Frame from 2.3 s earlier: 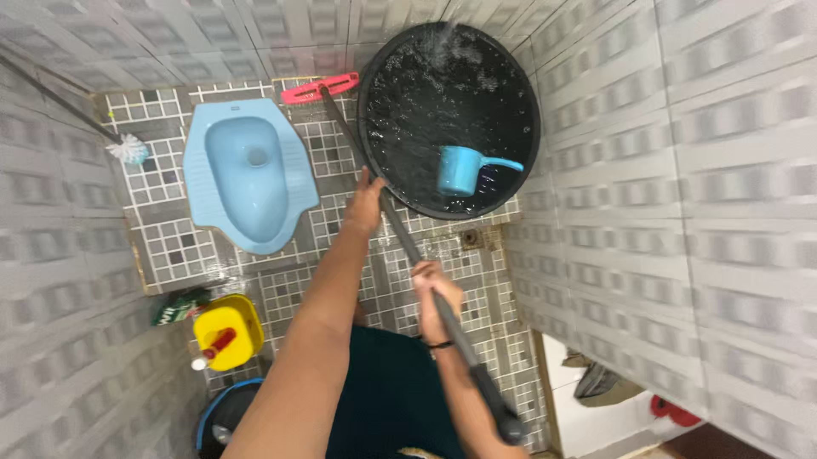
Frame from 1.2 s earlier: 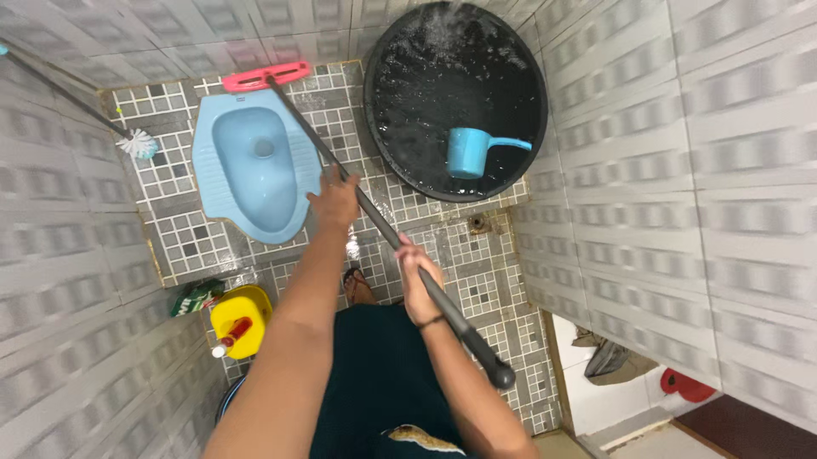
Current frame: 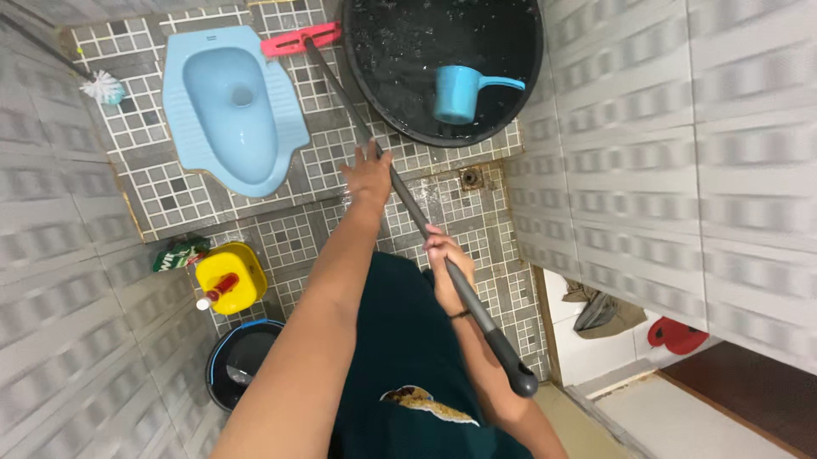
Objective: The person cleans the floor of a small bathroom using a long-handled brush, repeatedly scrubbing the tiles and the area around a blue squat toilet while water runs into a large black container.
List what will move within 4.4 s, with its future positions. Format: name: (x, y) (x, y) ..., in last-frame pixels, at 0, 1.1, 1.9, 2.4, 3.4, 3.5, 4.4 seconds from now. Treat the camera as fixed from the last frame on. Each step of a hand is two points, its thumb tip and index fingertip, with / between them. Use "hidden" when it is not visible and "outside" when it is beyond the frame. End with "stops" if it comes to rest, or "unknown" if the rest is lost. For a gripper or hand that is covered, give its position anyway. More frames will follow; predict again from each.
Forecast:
long-handled floor brush with red head: (408, 200) (543, 315) (514, 294) (490, 280) (437, 188) (437, 178) (455, 187)
left hand: (381, 170)/(387, 155) (486, 289)/(491, 265) (457, 265)/(458, 247) (448, 248)/(449, 227) (392, 165)/(394, 151) (391, 154)/(392, 140) (409, 163)/(406, 154)
right hand: (433, 249)/(430, 256) (625, 375)/(612, 383) (589, 344)/(583, 356) (544, 358)/(545, 370) (485, 231)/(493, 247) (486, 211)/(490, 229) (520, 232)/(527, 245)

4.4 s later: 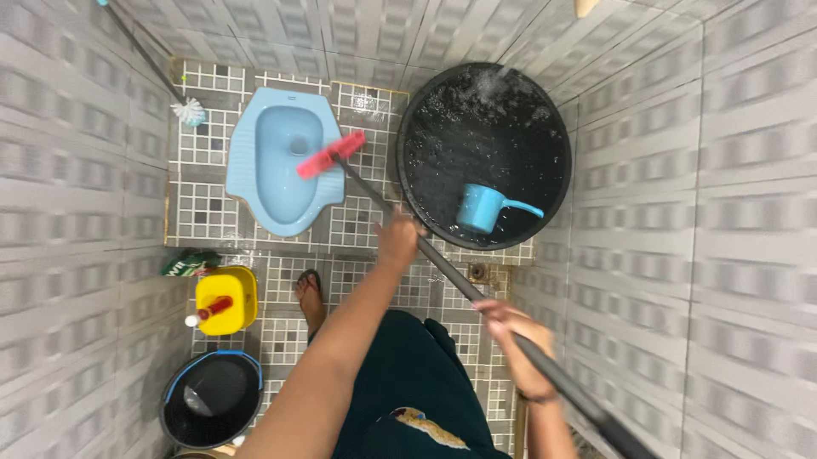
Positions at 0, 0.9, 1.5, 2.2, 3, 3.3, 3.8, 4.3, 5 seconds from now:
long-handled floor brush with red head: (449, 272) (417, 310) (427, 305) (432, 282) (429, 247) (360, 210) (332, 224) (329, 234) (328, 245)
left hand: (416, 237)/(416, 229) (395, 269)/(396, 265) (399, 272)/(401, 265) (402, 244)/(396, 240) (409, 211)/(403, 210) (343, 191)/(348, 180) (342, 195)/(335, 188) (333, 205)/(325, 195) (335, 212)/(325, 205)
right hand: (492, 328)/(496, 341) (451, 372)/(469, 388) (460, 359)/(467, 381) (468, 336)/(481, 353) (464, 305)/(461, 323) (370, 233)/(361, 254) (326, 251)/(316, 265) (332, 265)/(323, 292) (326, 284)/(319, 297)

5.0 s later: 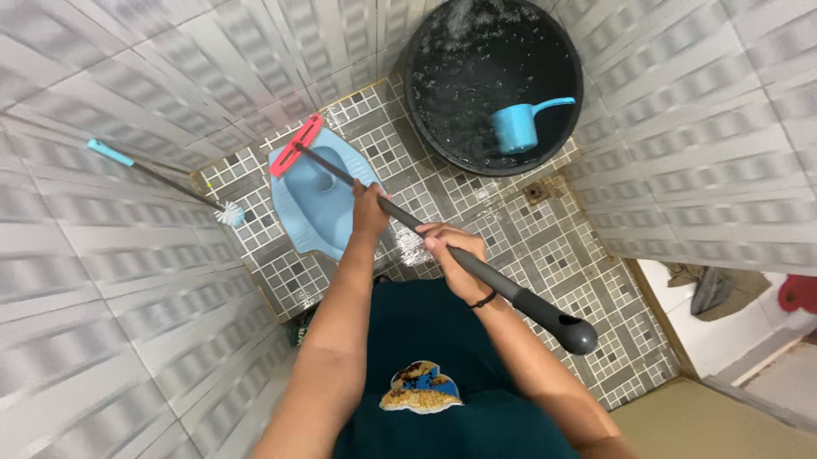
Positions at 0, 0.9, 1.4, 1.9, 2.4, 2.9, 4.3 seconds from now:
long-handled floor brush with red head: (405, 219) (429, 194) (393, 205) (364, 214) (369, 209) (361, 231) (304, 235)
left hand: (391, 196)/(380, 195) (404, 189)/(402, 176) (372, 212)/(367, 209) (351, 210)/(347, 212) (351, 206)/(350, 210) (349, 227)/(346, 228) (281, 225)/(285, 235)
right hand: (427, 239)/(427, 254) (459, 207)/(457, 223) (408, 198)/(420, 208) (370, 217)/(388, 223) (371, 206)/(398, 216) (357, 231)/(384, 243) (288, 240)/(309, 245)

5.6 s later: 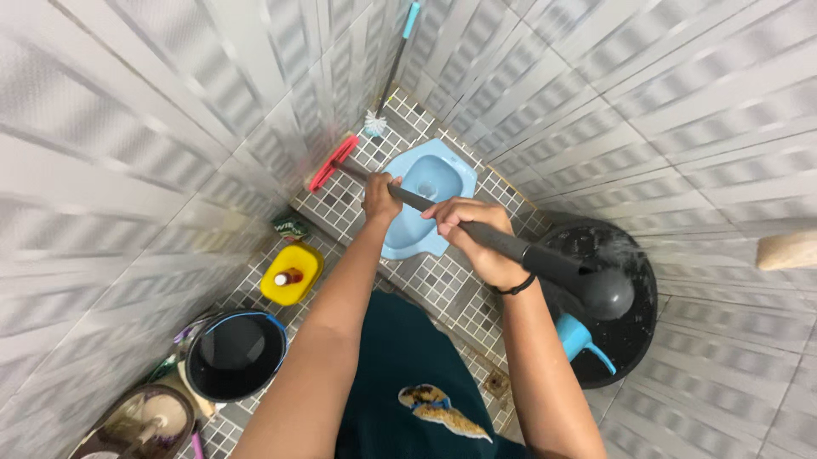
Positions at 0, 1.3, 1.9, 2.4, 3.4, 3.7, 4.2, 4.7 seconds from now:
long-handled floor brush with red head: (415, 200) (437, 198) (466, 187) (440, 220) (493, 204) (602, 206) (512, 241) (541, 262)
left hand: (401, 178)/(392, 186) (411, 174)/(402, 181) (436, 151)/(430, 159) (418, 185)/(407, 191) (450, 180)/(436, 183) (524, 149)/(514, 150) (444, 214)/(439, 211) (466, 222)/(470, 215)
right hand: (440, 227)/(448, 236) (478, 217)/(489, 233) (524, 234)/(528, 249) (477, 267)/(479, 267) (576, 237)/(571, 244) (752, 296)/(729, 292) (611, 291)/(618, 286) (650, 345)/(665, 339)

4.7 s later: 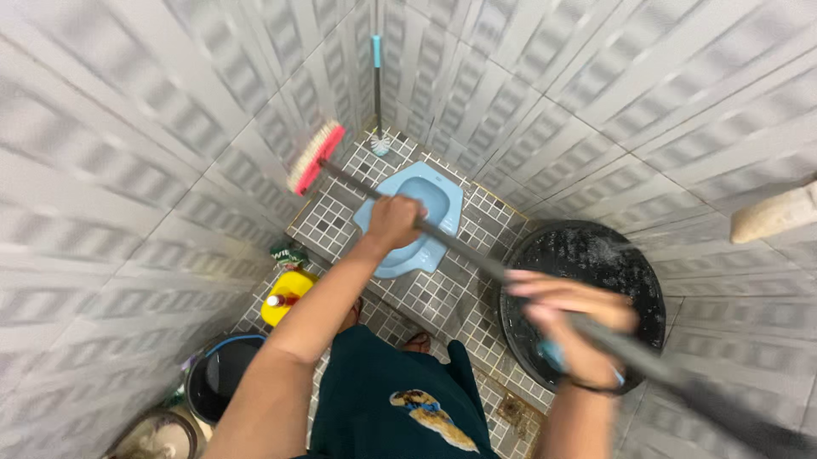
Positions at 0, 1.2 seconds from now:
long-handled floor brush with red head: (466, 252) (445, 196)
left hand: (416, 227)/(419, 221) (425, 171)/(416, 176)
right hand: (534, 309)/(544, 302) (470, 213)/(470, 215)

